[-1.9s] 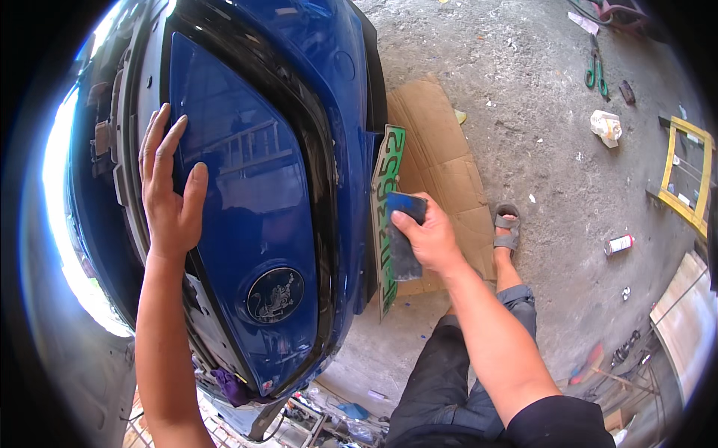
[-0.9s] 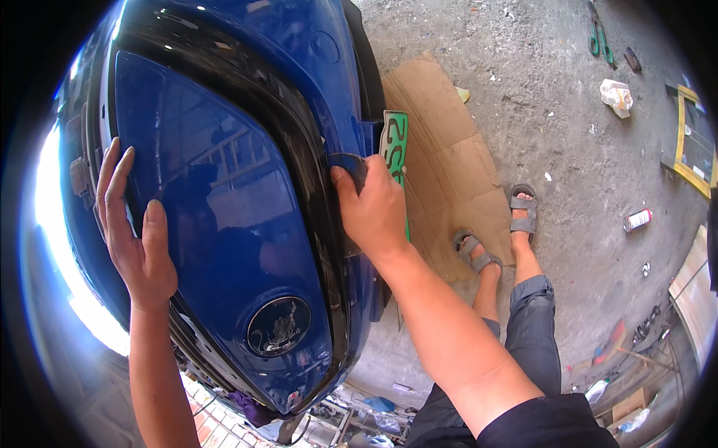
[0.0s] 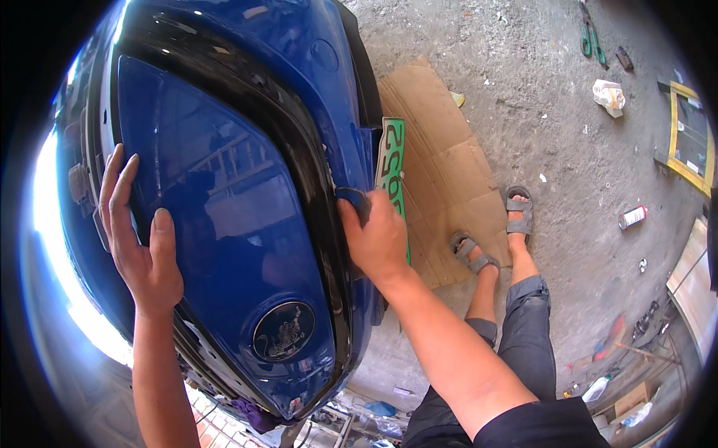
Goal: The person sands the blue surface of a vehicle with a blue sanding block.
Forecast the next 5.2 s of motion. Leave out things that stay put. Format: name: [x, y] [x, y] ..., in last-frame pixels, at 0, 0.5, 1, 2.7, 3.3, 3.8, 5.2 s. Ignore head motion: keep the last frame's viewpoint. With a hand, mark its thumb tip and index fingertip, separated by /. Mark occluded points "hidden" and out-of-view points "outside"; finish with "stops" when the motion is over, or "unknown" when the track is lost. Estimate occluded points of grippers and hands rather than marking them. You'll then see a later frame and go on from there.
blue sanding block: [355, 207] [354, 163] [356, 181] [342, 142] [341, 130] [345, 126] [355, 212]
right hand: [343, 201]/[363, 201] [338, 160]/[361, 160] [339, 179]/[362, 178] [328, 140]/[351, 136] [328, 137]/[350, 132] [329, 128]/[352, 126] [341, 196]/[363, 198]

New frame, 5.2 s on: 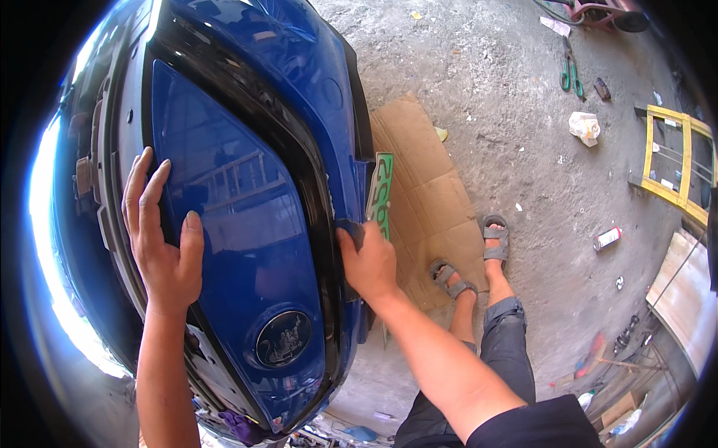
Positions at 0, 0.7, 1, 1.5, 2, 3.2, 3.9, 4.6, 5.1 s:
blue sanding block: [351, 235] [353, 207] [350, 189] [356, 214] [354, 238] hidden [433, 329] [423, 339] [361, 234]
left hand: [187, 214]/[168, 163] [187, 214]/[169, 163] [186, 214]/[168, 164] [187, 215]/[167, 165] [184, 217]/[168, 166] [183, 219]/[169, 165] [193, 237]/[158, 201] [261, 364]/[244, 352] [264, 374]/[237, 354]
right hand: [340, 220]/[358, 223] [340, 211]/[358, 213] [340, 199]/[359, 202] [344, 218]/[362, 219] [342, 225]/[360, 224] [358, 235]/[338, 184] [415, 326]/[422, 306] [414, 331]/[416, 312] [361, 254]/[357, 211]

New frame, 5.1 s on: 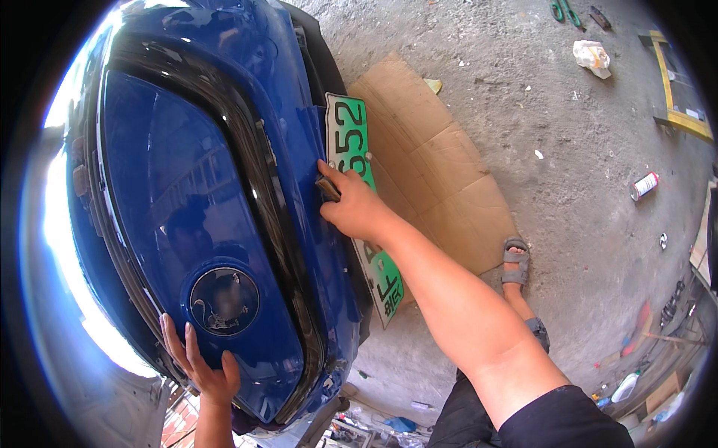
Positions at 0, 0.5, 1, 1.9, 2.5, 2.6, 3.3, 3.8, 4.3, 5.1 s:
blue sanding block: [329, 189] [353, 215] [335, 184] [329, 167] [329, 173] [328, 192] [324, 172] [326, 189] [326, 175] [303, 226]
right hand: [329, 212]/[323, 166] [344, 221]/[334, 189] [330, 193]/[332, 184] [332, 184]/[329, 166] [335, 191]/[330, 171] [334, 198]/[329, 178] [332, 185]/[328, 166] [329, 194]/[326, 175] [331, 195]/[328, 152] [319, 233]/[304, 189]

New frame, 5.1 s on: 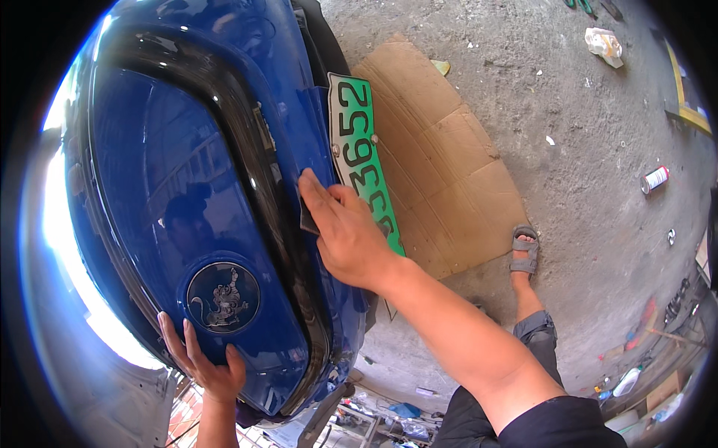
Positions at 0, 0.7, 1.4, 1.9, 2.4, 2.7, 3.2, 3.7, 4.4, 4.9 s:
blue sanding block: [307, 213] [339, 238] [393, 345] [365, 307] [353, 291] [358, 300] [350, 270] [358, 297] [358, 308] [376, 315]
left hand: [222, 342]/[185, 317] [218, 338]/[186, 314] [230, 344]/[206, 328] [243, 362]/[219, 346] [247, 367]/[223, 348] [254, 371]/[220, 347] [250, 363]/[222, 344] stops
right hand: [324, 220]/[308, 173] [354, 251]/[337, 210] [390, 351]/[389, 335] [365, 320]/[372, 302] [359, 302]/[362, 283] [360, 309]/[365, 289] [356, 293]/[360, 271] [359, 307]/[365, 287] [364, 311]/[367, 293] [379, 326]/[388, 307]

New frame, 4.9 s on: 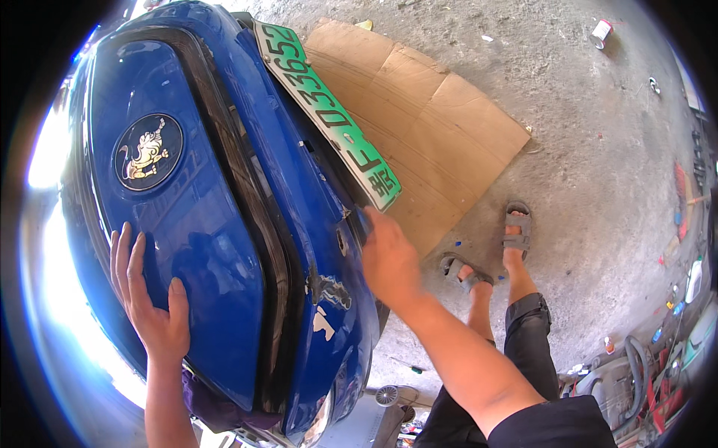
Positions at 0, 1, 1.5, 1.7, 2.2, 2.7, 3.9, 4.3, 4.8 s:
blue sanding block: [359, 226] [340, 183] [332, 167] [335, 178] [334, 183] [330, 164] [326, 165] [328, 164] [346, 219]
right hand: [369, 243]/[369, 210] [340, 206]/[334, 177] [333, 192]/[328, 165] [333, 194]/[328, 168] [335, 202]/[330, 174] [332, 191]/[329, 165] [330, 195]/[326, 167] [333, 193]/[329, 165] [351, 238]/[344, 206]

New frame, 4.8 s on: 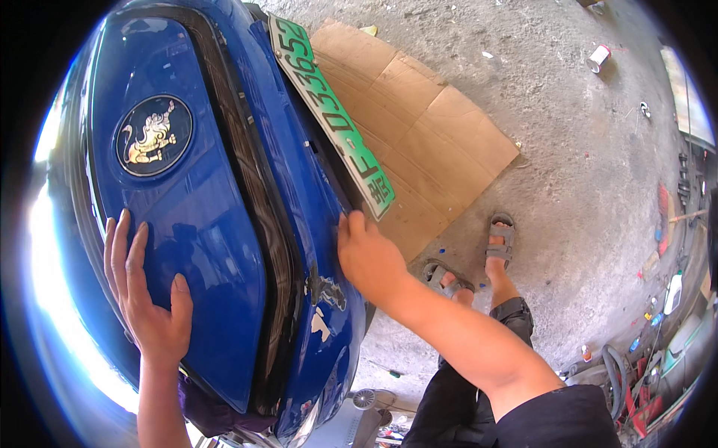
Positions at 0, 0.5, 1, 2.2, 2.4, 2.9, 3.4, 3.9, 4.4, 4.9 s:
blue sanding block: [347, 222] [335, 190] [322, 157] [320, 141] [323, 153] [321, 160] [344, 210] [385, 284] [383, 285] [388, 302]
left hand: [173, 271]/[144, 225] [173, 276]/[143, 230] [175, 282]/[151, 238] unknown
right hand: [351, 241]/[345, 209] [338, 181]/[333, 141] [326, 176]/[317, 154] [325, 162]/[312, 143] [327, 169]/[313, 150] [324, 170]/[312, 151] [351, 224]/[332, 204] [327, 216]/[337, 182] [315, 209]/[339, 186] [324, 226]/[345, 201]

